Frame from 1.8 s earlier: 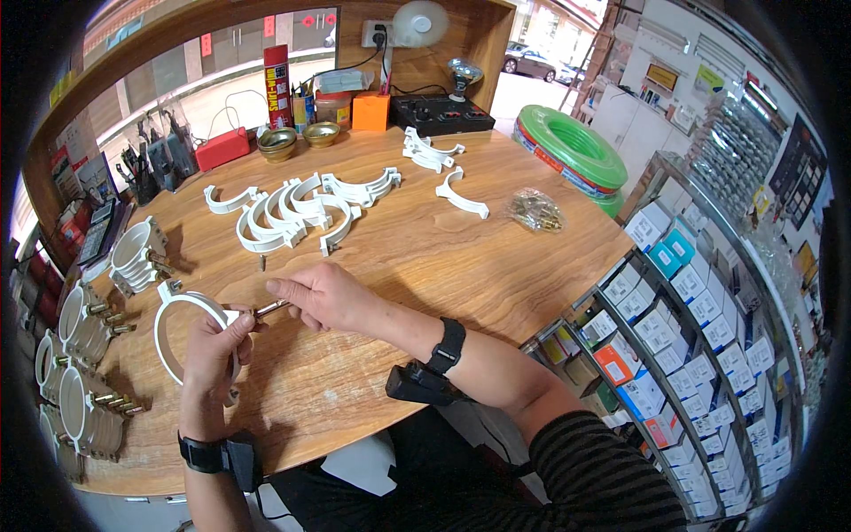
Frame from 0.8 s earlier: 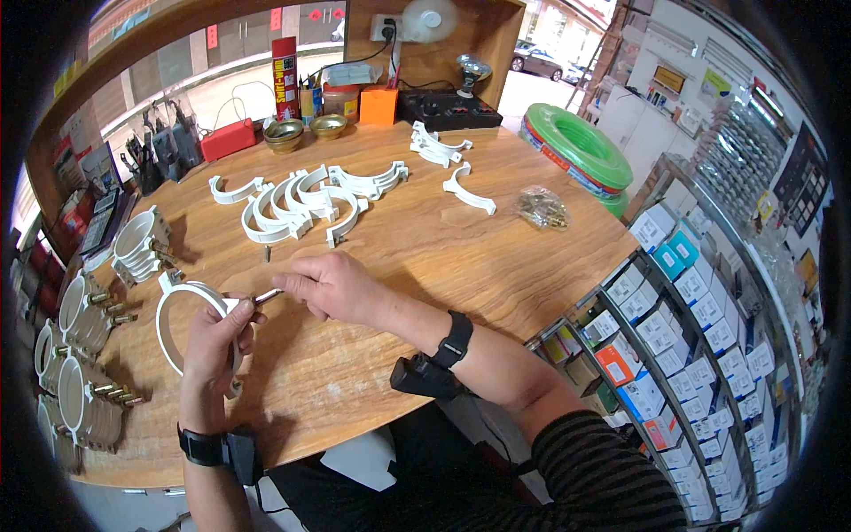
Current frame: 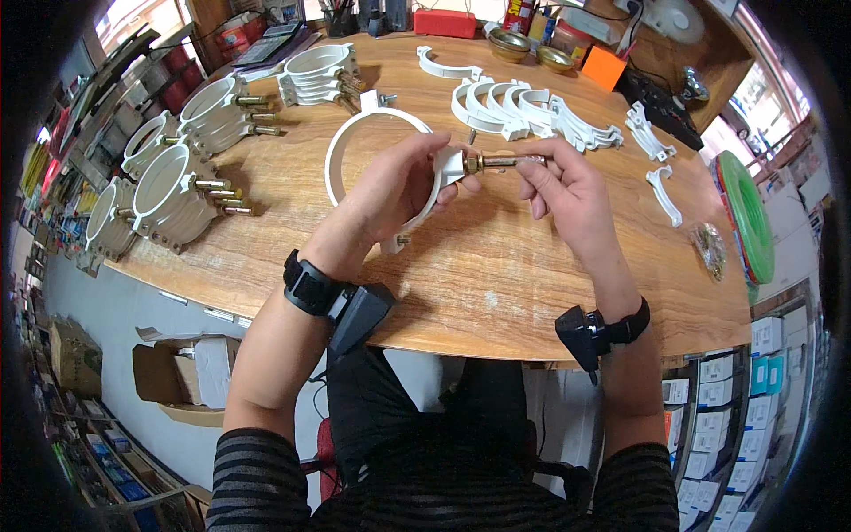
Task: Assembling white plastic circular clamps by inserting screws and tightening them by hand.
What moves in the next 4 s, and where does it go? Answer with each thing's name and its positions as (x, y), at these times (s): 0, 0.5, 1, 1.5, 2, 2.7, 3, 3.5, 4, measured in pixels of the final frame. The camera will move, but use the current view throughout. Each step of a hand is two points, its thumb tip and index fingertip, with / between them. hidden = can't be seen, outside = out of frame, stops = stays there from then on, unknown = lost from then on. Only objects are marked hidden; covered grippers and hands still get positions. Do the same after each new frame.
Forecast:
white circular pipe clamp: (383, 170) (399, 161) (395, 157) (392, 155) (394, 151) (396, 151) (398, 151) (397, 156) (408, 158)
brass expansion bolt: (505, 161) (523, 159) (518, 163) (513, 166) (507, 163) (503, 162) (508, 159) (503, 161) (512, 167)
left hand: (450, 136)/(471, 157) (457, 144)/(474, 162) (456, 139)/(468, 173) (453, 145)/(459, 145) (447, 138)/(451, 146) (440, 131)/(456, 139) (438, 129)/(458, 139) (445, 138)/(461, 145) (454, 142)/(474, 148)
right hand: (523, 165)/(519, 160) (522, 159)/(520, 154) (522, 160)/(519, 164) (513, 180)/(517, 148) (516, 179)/(516, 161) (520, 167)/(523, 174) (513, 177)/(514, 169) (521, 162)/(520, 170) (521, 163)/(533, 182)

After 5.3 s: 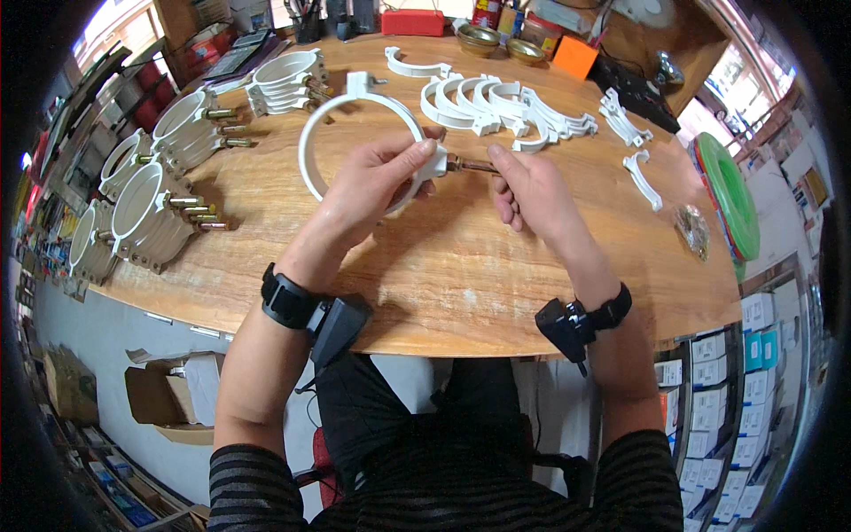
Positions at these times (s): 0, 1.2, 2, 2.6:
white circular pipe clamp: (362, 153) (302, 36) (293, 57) (287, 58)
brass expansion bolt: (475, 165) (334, 48) (315, 68) (316, 77)
left hand: (429, 145)/(440, 142) (454, 159)/(463, 166) (466, 175)/(476, 185) (433, 152)/(446, 167)
right hand: (490, 150)/(494, 187) (346, 54)/(375, 54) (322, 75)/(343, 68) (519, 56)/(532, 89)

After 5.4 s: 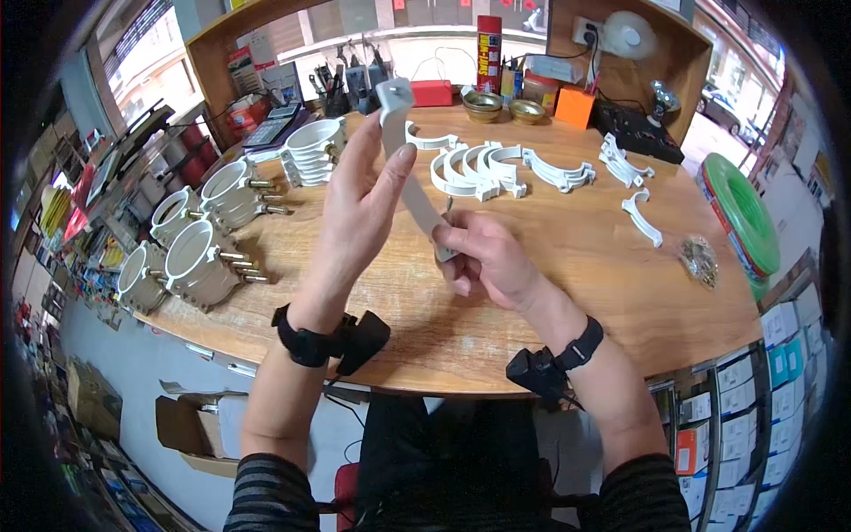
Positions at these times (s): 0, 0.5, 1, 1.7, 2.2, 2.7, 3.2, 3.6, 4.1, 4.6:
white half-ring clamp piece: (411, 186) (409, 177) (433, 257) (478, 255) (469, 257) (458, 252) (450, 258) stops
small silver screw: (398, 90) (338, 150) (432, 184) (457, 188) (453, 186) (464, 186) hidden hidden hidden (467, 199)
left hand: (405, 146)/(390, 118) (379, 147)/(386, 130) (446, 205)/(432, 150) (472, 212)/(467, 162) (451, 197)/(448, 156) (469, 213)/(457, 164) (469, 218)/(460, 177) (466, 218)/(460, 182) unknown
right hand: (445, 229)/(439, 245) (429, 250)/(442, 237) (449, 222)/(457, 198) (473, 210)/(486, 204) (471, 200)/(479, 192) (477, 194)/(483, 195) (472, 193)/(468, 203) stops

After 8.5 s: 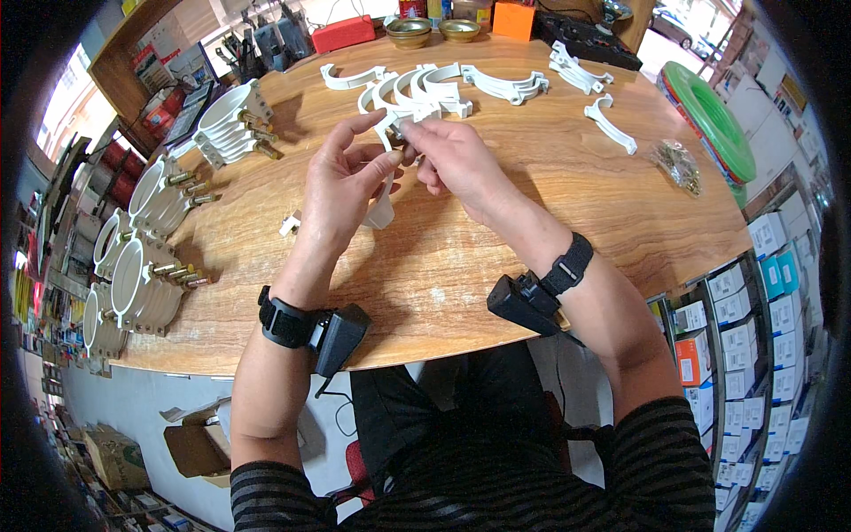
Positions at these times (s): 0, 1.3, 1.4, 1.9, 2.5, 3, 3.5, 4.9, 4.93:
small metal nut: (402, 137) (400, 138) (401, 139) (399, 143) (396, 147) hidden hidden (437, 174) (438, 173)
right hand: (403, 125)/(401, 142) (404, 125)/(400, 143) (406, 125)/(401, 144) (399, 131)/(395, 154) (400, 134)/(396, 154) (401, 133)/(397, 153) (421, 126)/(425, 150) (442, 169)/(442, 171) (444, 169)/(443, 170)

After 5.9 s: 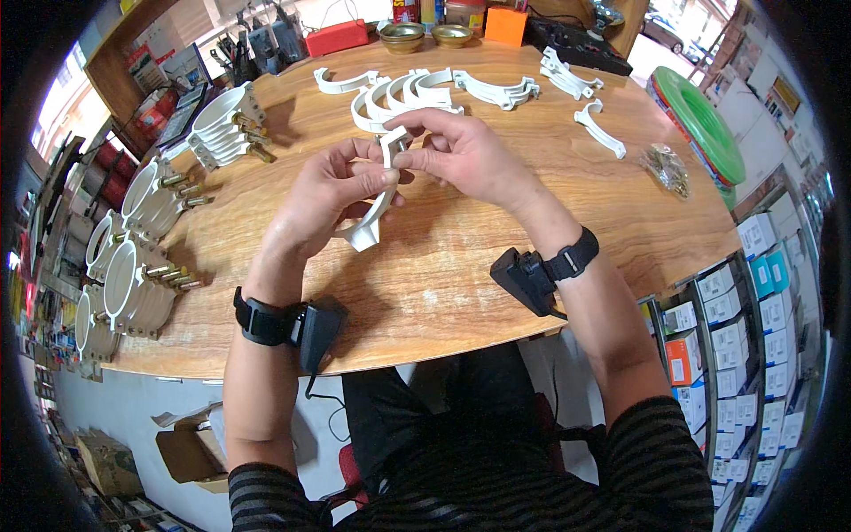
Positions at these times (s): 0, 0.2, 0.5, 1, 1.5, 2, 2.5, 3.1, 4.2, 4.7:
white half-ring clamp piece: (370, 223) (369, 224) (368, 224) (368, 228) (374, 244) (377, 242) (373, 222) (376, 165) (384, 182) (401, 190)
small silver screw: (402, 145) (409, 150) (410, 148) (419, 156) (435, 157) (466, 171) hidden hidden hidden hidden
left hand: (391, 171)/(391, 158) (391, 177)/(391, 163) (393, 179)/(391, 156) (405, 183)/(392, 159) (416, 215)/(411, 179) (416, 215)/(417, 176) (404, 180)/(396, 152) (302, 115)/(288, 80) (378, 139)/(367, 93) (407, 158)/(385, 91)
right hand: (401, 162)/(393, 129) (405, 166)/(393, 129) (406, 158)/(395, 119) (419, 162)/(404, 130) (426, 145)/(417, 145) (454, 156)/(456, 160) (406, 149)/(409, 150) (443, 109)/(421, 113) (387, 151)/(406, 143) (413, 122)/(409, 131)

